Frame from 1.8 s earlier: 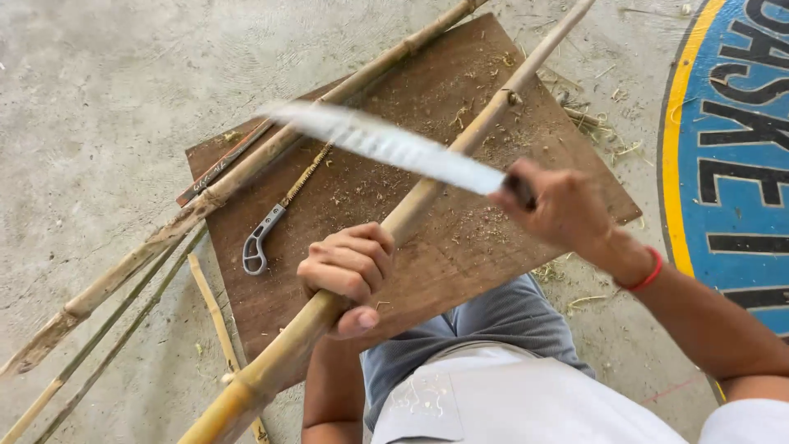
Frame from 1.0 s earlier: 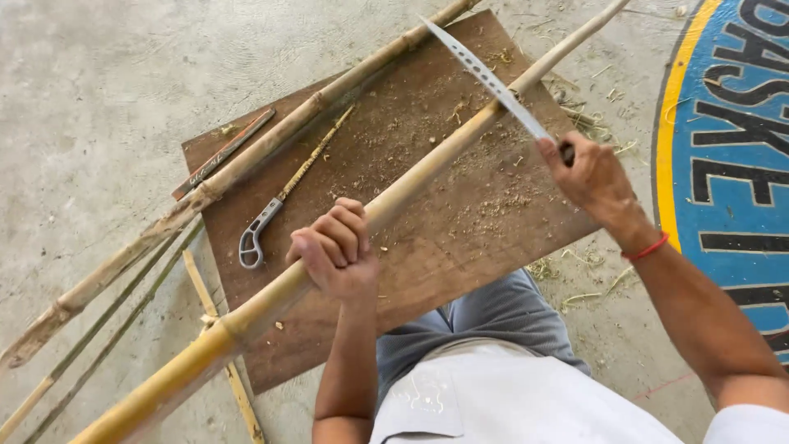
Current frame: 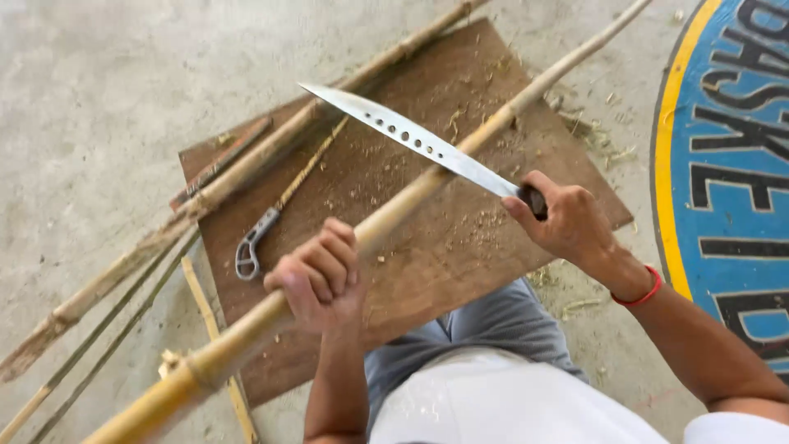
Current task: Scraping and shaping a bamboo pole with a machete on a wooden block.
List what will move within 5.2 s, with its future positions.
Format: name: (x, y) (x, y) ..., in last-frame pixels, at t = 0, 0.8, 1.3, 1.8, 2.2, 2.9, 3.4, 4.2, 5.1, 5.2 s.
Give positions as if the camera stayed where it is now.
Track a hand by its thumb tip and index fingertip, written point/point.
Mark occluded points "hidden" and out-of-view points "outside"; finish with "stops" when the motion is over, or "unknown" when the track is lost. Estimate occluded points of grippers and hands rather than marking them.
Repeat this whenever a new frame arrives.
long tapered bamboo pole: (376, 226) (379, 239) (371, 234) (393, 253) (375, 240) (356, 224) (365, 224) (362, 239) stops
machete with perforated blade: (451, 158) (516, 123) (483, 143) (535, 122) (529, 113) (449, 150) (476, 137) (530, 128) (526, 137) (528, 142)
left hand: (281, 269)/(321, 291) (304, 295)/(324, 312) (282, 276)/(311, 300) (339, 336)/(335, 330) (312, 314)/(321, 318) (231, 276)/(284, 280) (261, 261)/(308, 274) (239, 291)/(295, 294) (247, 300)/(299, 296) (252, 287)/(306, 291)
right hand: (512, 195)/(534, 192) (549, 167)/(565, 183) (536, 183)/(556, 191) (567, 164)/(585, 179) (555, 165)/(573, 182) (493, 197)/(514, 198) (521, 179)/(547, 187) (569, 150)/(555, 190) (560, 161)/(550, 201) (557, 170)/(553, 208)

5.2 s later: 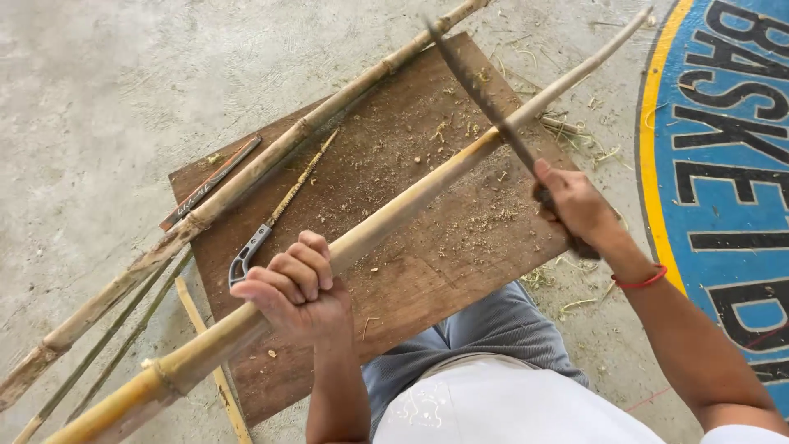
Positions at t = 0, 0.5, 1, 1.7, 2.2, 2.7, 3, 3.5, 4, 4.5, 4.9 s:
long tapered bamboo pole: (353, 243) (368, 221) (369, 225) (371, 210) (333, 204) (346, 209) (349, 213) (357, 209) (360, 217) (362, 218) (355, 226)
machete with perforated blade: (512, 138) (507, 117) (420, 169) (515, 120) (469, 119) (437, 138) (503, 117) (490, 123) (436, 171) (491, 118) (502, 120)
left hand: (239, 299)/(295, 299) (268, 270)/(310, 279) (267, 268)/(317, 271) (266, 290)/(304, 276) (193, 253)/(247, 254) (231, 256)/(285, 263) (235, 255)/(283, 266) (251, 258)/(286, 276) (267, 249)/(304, 269) (266, 268)/(301, 282) (250, 276)/(290, 294)
right hand: (541, 164)/(539, 203) (535, 164)/(561, 178) (470, 216)/(496, 218) (541, 152)/(551, 186) (497, 168)/(519, 174) (473, 183)/(490, 192) (528, 155)/(546, 166) (519, 165)/(539, 176) (485, 204)/(511, 202) (517, 170)/(536, 176) (535, 152)/(538, 185)

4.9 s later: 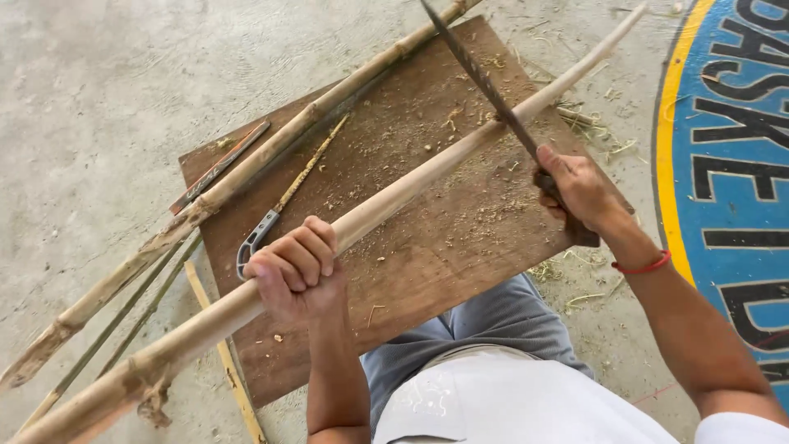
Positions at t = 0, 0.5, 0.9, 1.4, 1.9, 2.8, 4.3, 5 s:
long tapered bamboo pole: (359, 221) (378, 213) (378, 201) (377, 203) (376, 197) (365, 199) (350, 202) (358, 213)
machete with perforated blade: (508, 116) (508, 116) (487, 125) (470, 141) (462, 140) (492, 119) (573, 132) (560, 136)
left hand: (255, 268)/(294, 286) (272, 257)/(307, 281) (295, 235)/(325, 260) (295, 234)/(323, 261) (289, 234)/(316, 263) (253, 271)/(300, 254) (216, 301)/(283, 256) (254, 324)/(299, 287)
right hand: (541, 149)/(543, 182) (540, 158)/(565, 170) (520, 166)/(546, 179) (510, 187)/(533, 193) (510, 183)/(535, 190) (521, 159)/(535, 172) (583, 142)/(572, 154) (563, 149)/(558, 161)

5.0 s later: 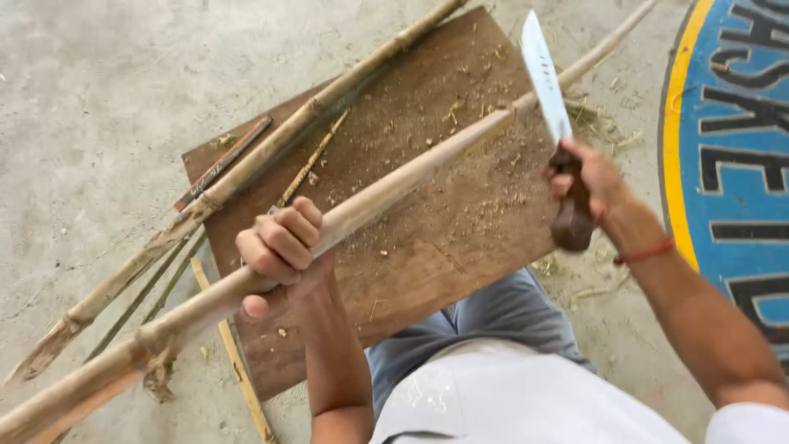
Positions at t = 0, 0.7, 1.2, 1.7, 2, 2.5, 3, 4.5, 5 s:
long tapered bamboo pole: (351, 211) (344, 198) (342, 189) (351, 153) (374, 169) (385, 189) (396, 184) (401, 181) (416, 179)
machete with perforated blade: (558, 127) (542, 105) (530, 77) (520, 75) (466, 128) (440, 154) (480, 129) (478, 127) (457, 145)
left hand: (247, 326)/(293, 287) (241, 312)/(285, 262) (266, 272)/(286, 231) (232, 176)/(282, 194) (271, 194)/(307, 216) (302, 246)/(324, 262) (325, 226)/(332, 247) (340, 211)/(353, 240) (361, 209)/(365, 236)
right hand: (562, 141)/(556, 153) (550, 120)/(534, 111) (531, 88)/(518, 101) (527, 81)/(512, 107) (499, 184)/(521, 157) (495, 192)/(513, 174) (519, 155)/(523, 164) (512, 160)/(541, 172) (510, 182)/(538, 186)

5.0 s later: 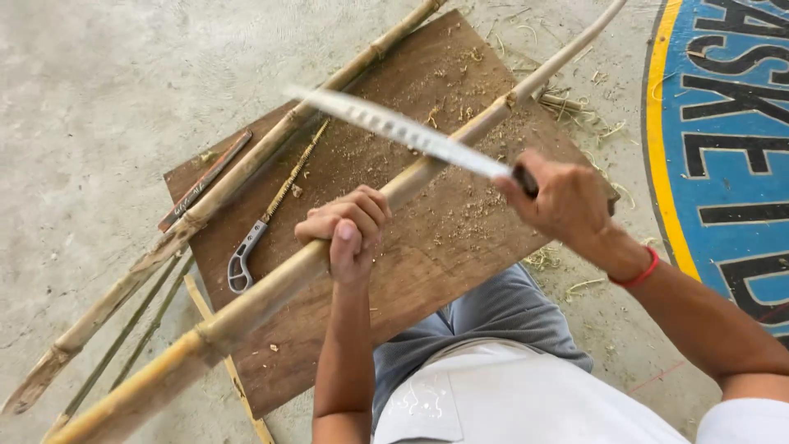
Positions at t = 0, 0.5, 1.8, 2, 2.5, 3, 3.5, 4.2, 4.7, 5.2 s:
long tapered bamboo pole: (402, 186) (384, 194) (385, 190) (378, 192) (379, 189) (383, 188) (376, 195) (362, 191) (365, 196) (382, 195)
machete with perforated blade: (446, 149) (440, 162) (429, 165) (515, 119) (414, 177) (444, 147) (479, 146) (541, 123) (497, 146) (536, 124)
left hand: (348, 219)/(355, 245) (316, 224)/(338, 251) (312, 210)/(339, 234) (306, 202)/(331, 229) (298, 211)/(328, 236) (309, 213)/(334, 238) (296, 217)/(325, 244) (268, 215)/(300, 241) (276, 216)/(310, 244) (297, 225)/(322, 256)
right hand: (500, 184)/(528, 187) (498, 191)/(521, 192) (495, 199)/(513, 191) (537, 145)/(566, 151) (483, 207)/(498, 195) (506, 177)/(528, 179) (515, 161)/(524, 165) (559, 140)/(539, 157) (531, 154)/(514, 173) (551, 142)/(533, 157)

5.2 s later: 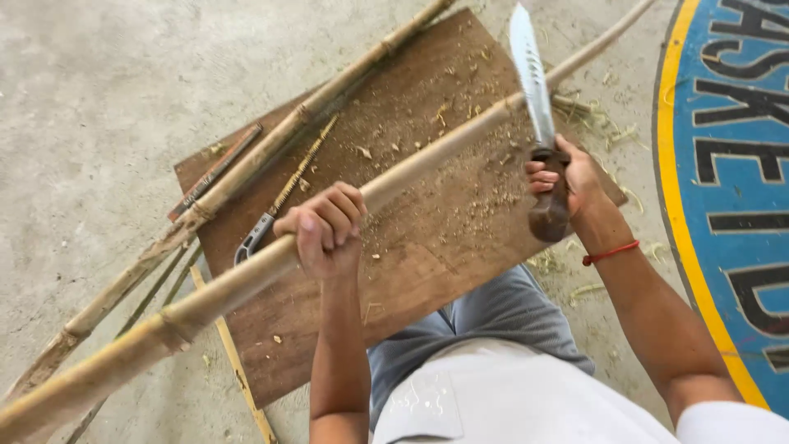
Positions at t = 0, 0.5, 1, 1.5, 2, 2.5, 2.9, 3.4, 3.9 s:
long tapered bamboo pole: (385, 186) (386, 194) (385, 195) (394, 197) (398, 191) (397, 201) (358, 188) stops
machete with perforated blade: (541, 121) (511, 147) (563, 111) (522, 151) (535, 124) (517, 141) (542, 113) (522, 117) (532, 112)
left hand: (300, 213)/(325, 246) (314, 233)/(324, 258) (318, 257)/(329, 262) (319, 252)/(336, 258) (335, 260)/(341, 263) (332, 274)/(337, 270) (261, 208)/(292, 227) (247, 205)/(289, 229) (251, 200)/(291, 220)
right hand: (556, 139)/(537, 154) (538, 151)/(519, 172) (564, 123)/(558, 132) (535, 158)/(529, 169) (543, 138)/(541, 149) (529, 146)/(526, 157) (545, 125)/(543, 136) (528, 127)/(524, 142) (525, 128)/(520, 143)

